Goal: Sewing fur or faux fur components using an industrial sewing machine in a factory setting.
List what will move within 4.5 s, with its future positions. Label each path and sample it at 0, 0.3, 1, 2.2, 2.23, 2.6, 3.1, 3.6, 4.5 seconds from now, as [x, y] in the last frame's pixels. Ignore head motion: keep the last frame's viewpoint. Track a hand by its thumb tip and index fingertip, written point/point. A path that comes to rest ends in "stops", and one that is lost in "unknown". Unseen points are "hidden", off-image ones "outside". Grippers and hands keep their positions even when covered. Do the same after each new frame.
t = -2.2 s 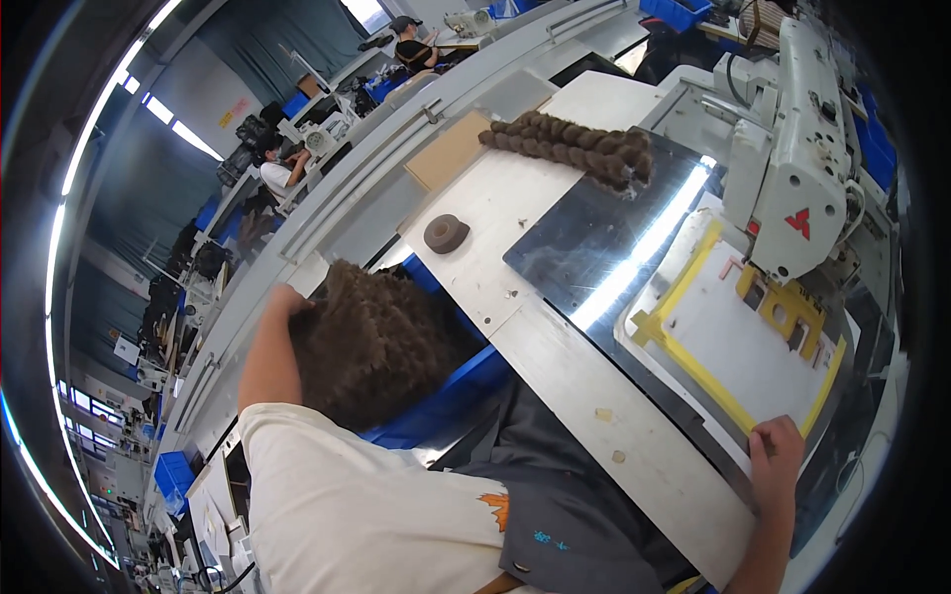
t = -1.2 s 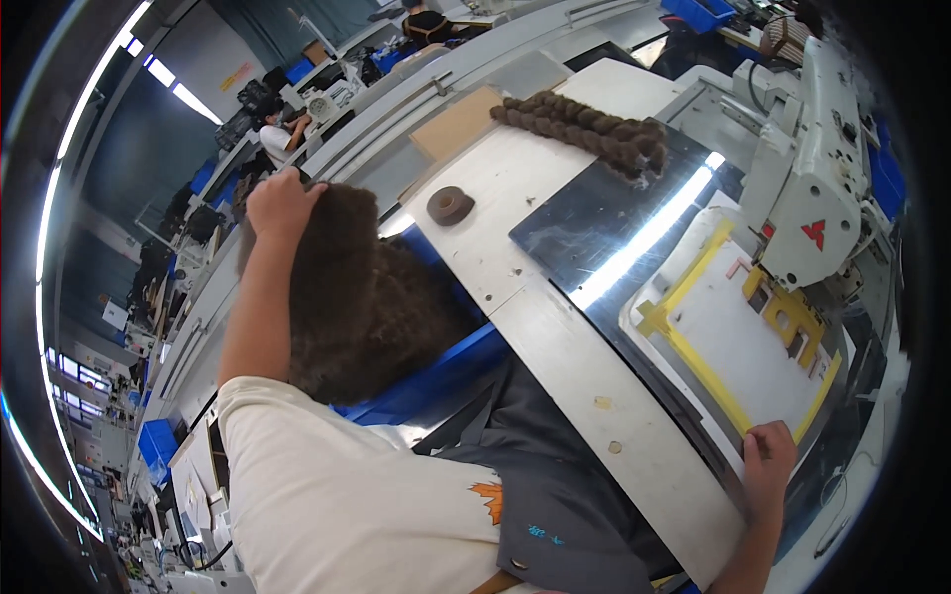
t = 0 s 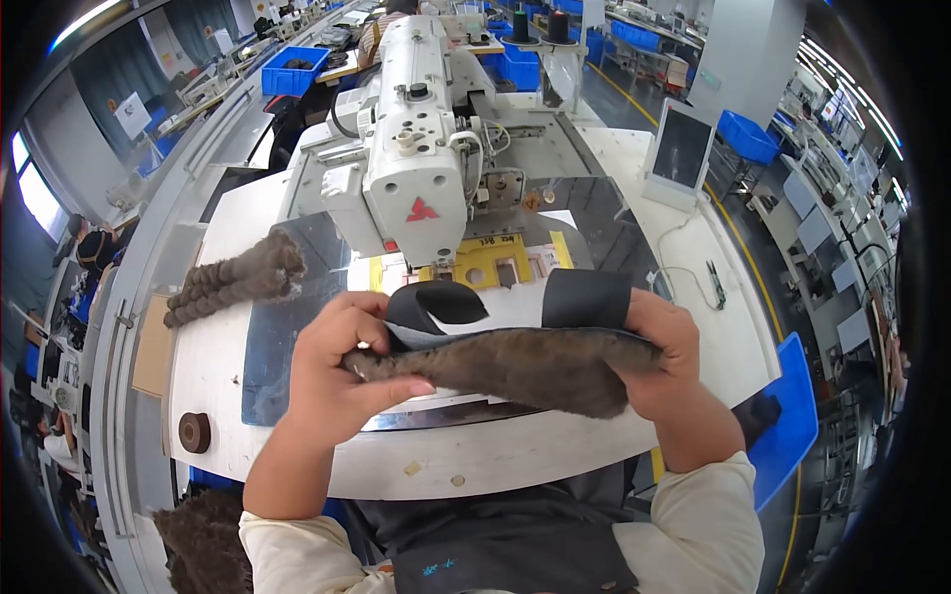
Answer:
square brown fur panel with black straps: [513, 367] [496, 408] [485, 428] [483, 460] [483, 460] [479, 469] [478, 477] [489, 481] [497, 433]
left hand: [434, 392]/[373, 358] [404, 405]/[349, 392] [416, 364]/[407, 335] [417, 430]/[411, 394] [415, 426]/[409, 395] [402, 444]/[403, 435] [375, 481]/[399, 464] [434, 463]/[433, 431] [441, 395]/[449, 341]
right hand: [591, 346]/[597, 330] [585, 388]/[593, 369] [532, 386]/[514, 352] [540, 415]/[513, 397] [540, 415]/[513, 398] [545, 428]/[518, 421] [549, 441]/[533, 438] [557, 426]/[539, 415] [550, 376]/[554, 365]

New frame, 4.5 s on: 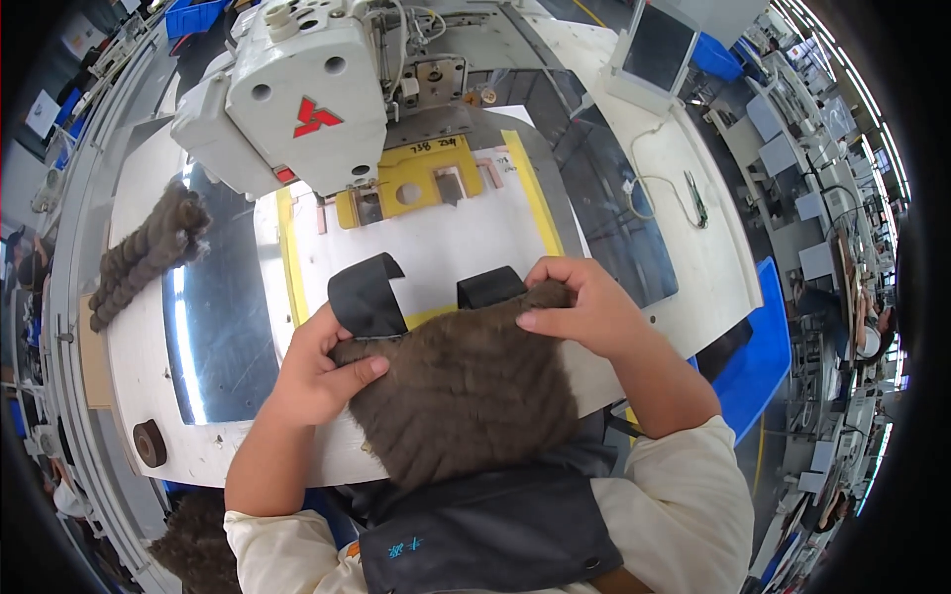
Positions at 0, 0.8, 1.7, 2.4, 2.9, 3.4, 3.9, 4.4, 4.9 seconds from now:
square brown fur panel with black straps: [461, 389] [449, 377] [448, 346] [447, 345] [446, 343] [463, 359] [466, 359] [445, 313] [439, 299]
left hand: [385, 363]/[383, 290] [334, 229]/[328, 242] [307, 182]/[303, 172] [329, 220]/[323, 214] [323, 279]/[313, 257] [375, 346]/[354, 318] [372, 342]/[367, 304] [348, 266]/[349, 233] [339, 258]/[334, 233]
right hand: [521, 322]/[523, 304] [488, 198]/[482, 199] [482, 150]/[493, 157] [524, 252]/[524, 223] [534, 271]/[533, 237] [522, 290]/[522, 265] [514, 283]/[518, 264] [497, 226]/[498, 204] [500, 223]/[498, 198]

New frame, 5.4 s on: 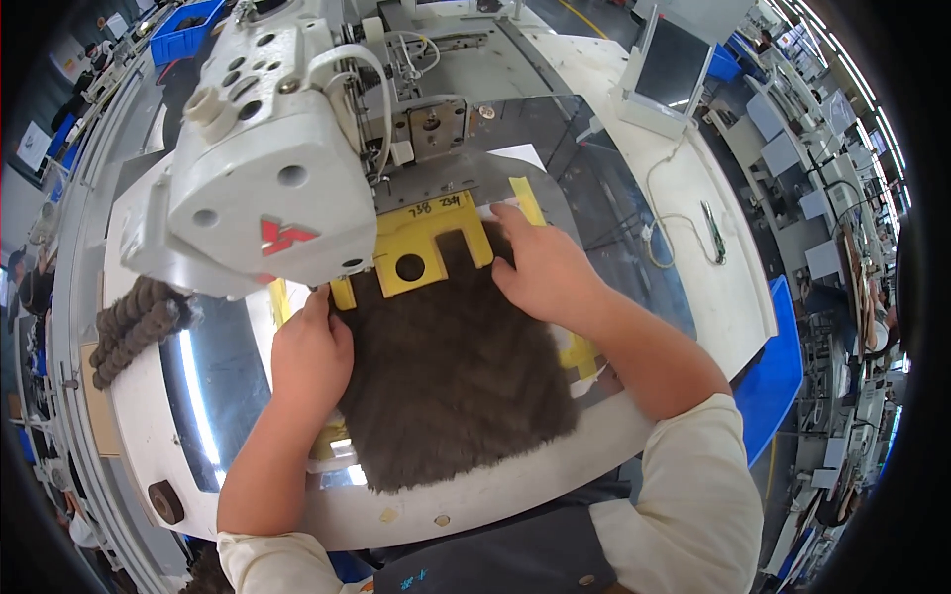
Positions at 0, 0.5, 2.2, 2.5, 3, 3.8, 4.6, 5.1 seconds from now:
square brown fur panel with black straps: [450, 371] [454, 362] [431, 365] [430, 365] [435, 370] [440, 360] [465, 442] [465, 442]
twisted brown fur strip: [146, 334] [146, 334] [146, 334] [146, 334] [146, 334] [146, 334] [299, 384] [479, 254]
left hand: [331, 321]/[323, 290] [324, 335]/[321, 325] [342, 338]/[326, 293] [342, 331]/[328, 294] [345, 316]/[330, 283] [198, 305]/[196, 293] [340, 371]/[336, 374] [337, 324]/[322, 299]
right hand: [503, 259]/[500, 229] [501, 285]/[497, 244] [518, 263]/[507, 237] [520, 263]/[509, 236] [518, 253]/[512, 230] [512, 256]/[502, 229] [454, 374]/[436, 288] [644, 224]/[638, 223]

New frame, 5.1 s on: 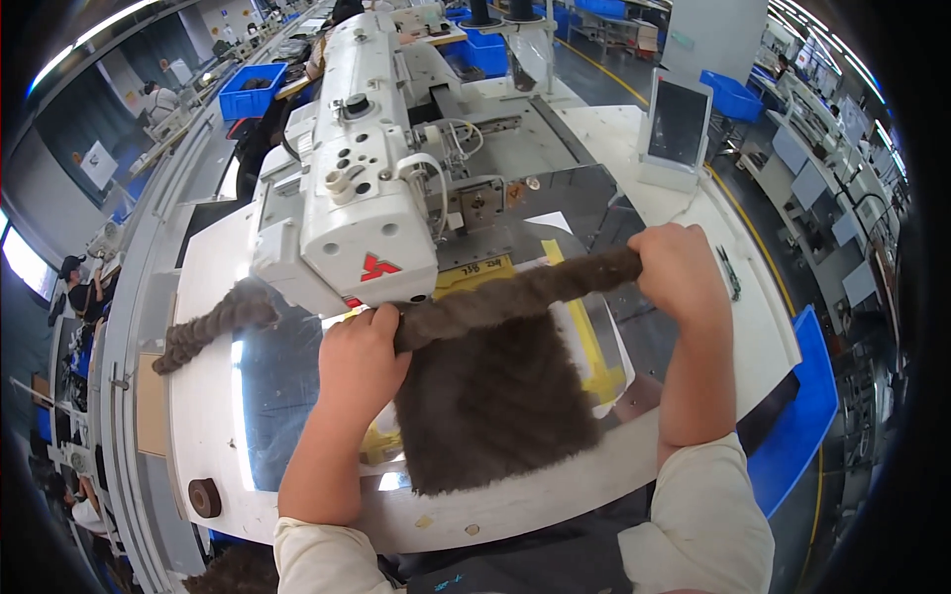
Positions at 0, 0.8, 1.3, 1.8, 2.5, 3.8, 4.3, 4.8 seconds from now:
twisted brown fur strip: [513, 297] [546, 361] [525, 373] [517, 394] [533, 356] [535, 356] [515, 365] [503, 380]
left hand: [400, 351]/[391, 329] [438, 352]/[432, 371] [474, 423]/[468, 369] [468, 416]/[454, 393] [441, 392]/[452, 366] [454, 395]/[457, 381] [459, 387]/[429, 350] [426, 397]/[407, 367]
right hand: [648, 268]/[643, 268] [497, 385]/[496, 353] [500, 393]/[494, 379] [488, 425]/[473, 381] [490, 401]/[476, 365] [515, 390]/[492, 375] [499, 386]/[505, 375] [508, 395]/[526, 375]

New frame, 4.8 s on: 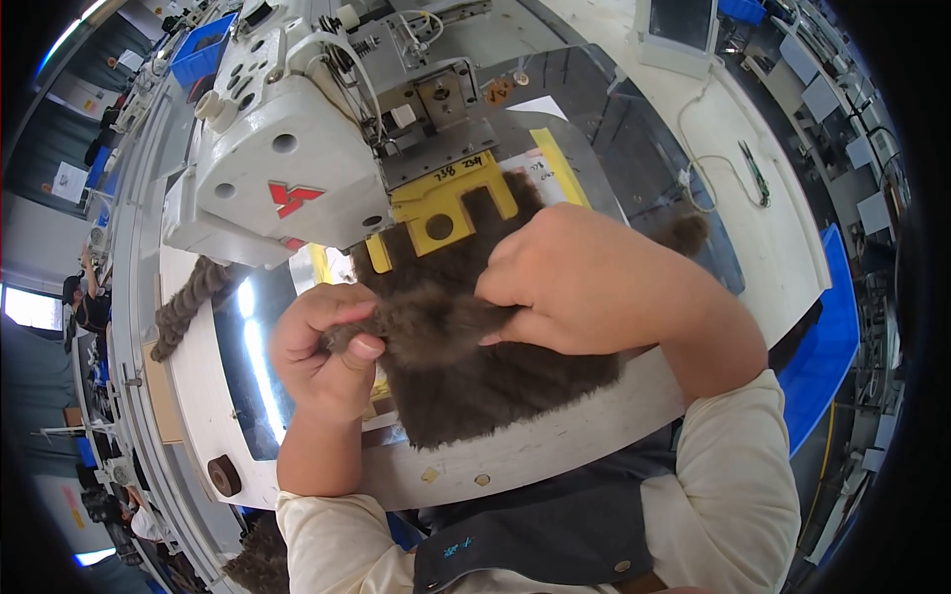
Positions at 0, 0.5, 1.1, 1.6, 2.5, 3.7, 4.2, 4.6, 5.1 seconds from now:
twisted brown fur strip: [498, 309] [492, 316] [490, 311] [520, 308] [488, 313] [493, 315] [476, 311] [468, 307] [468, 311]
left hand: [389, 354]/[365, 316] [430, 370]/[402, 314] [430, 347]/[438, 310] [472, 340]/[476, 311] [393, 314]/[410, 263] [400, 289]/[404, 273] [402, 281]/[405, 263] [411, 286]/[407, 268] [413, 288]/[408, 272]
right hand: [499, 336]/[522, 306] [477, 346]/[481, 315] [467, 334]/[447, 302] [488, 337]/[475, 314] [410, 242]/[417, 223] [423, 213]/[421, 207] [443, 255]/[422, 243] [452, 259]/[430, 251] [448, 256]/[429, 247]

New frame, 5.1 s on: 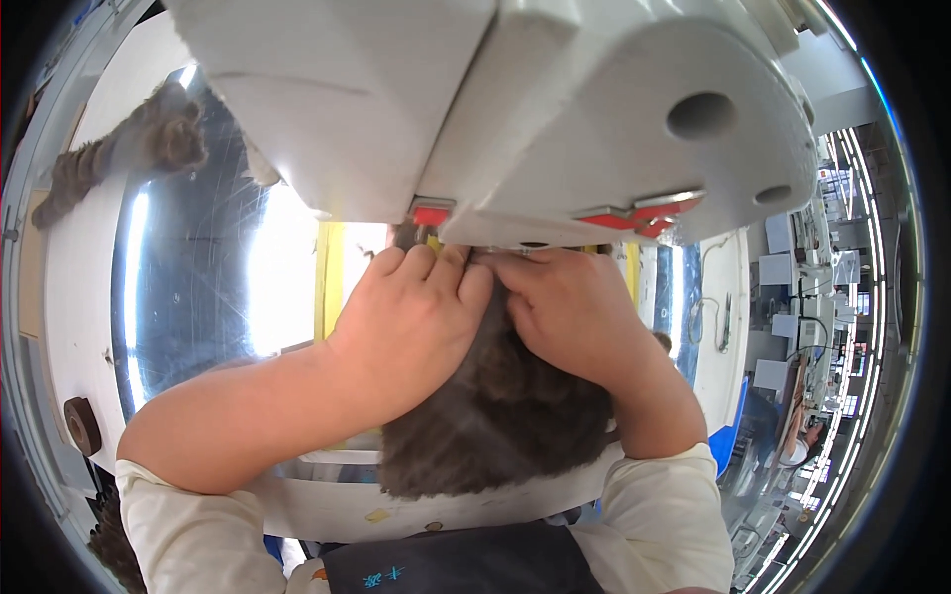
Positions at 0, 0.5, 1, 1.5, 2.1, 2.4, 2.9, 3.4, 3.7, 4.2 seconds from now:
twisted brown fur strip: [517, 368] [522, 373] [535, 372] [524, 362] [522, 335] [519, 327] [494, 326] [479, 335] [477, 338] [471, 364]
left hand: [450, 307]/[455, 286] [447, 356]/[494, 304] [422, 373]/[478, 298] [431, 383]/[487, 293] [451, 360]/[481, 256] [445, 350]/[477, 249] [386, 319]/[418, 215] [391, 292]/[432, 210] [385, 298]/[442, 216] [386, 323]/[437, 238]
right hand: [515, 294]/[493, 268] [526, 286]/[503, 263] [526, 279]/[499, 262] [516, 266]/[502, 256] [517, 235]/[486, 221] [516, 227]/[478, 211] [518, 269]/[488, 244] [504, 278]/[464, 260] [504, 280]/[461, 261] [502, 318]/[469, 302]

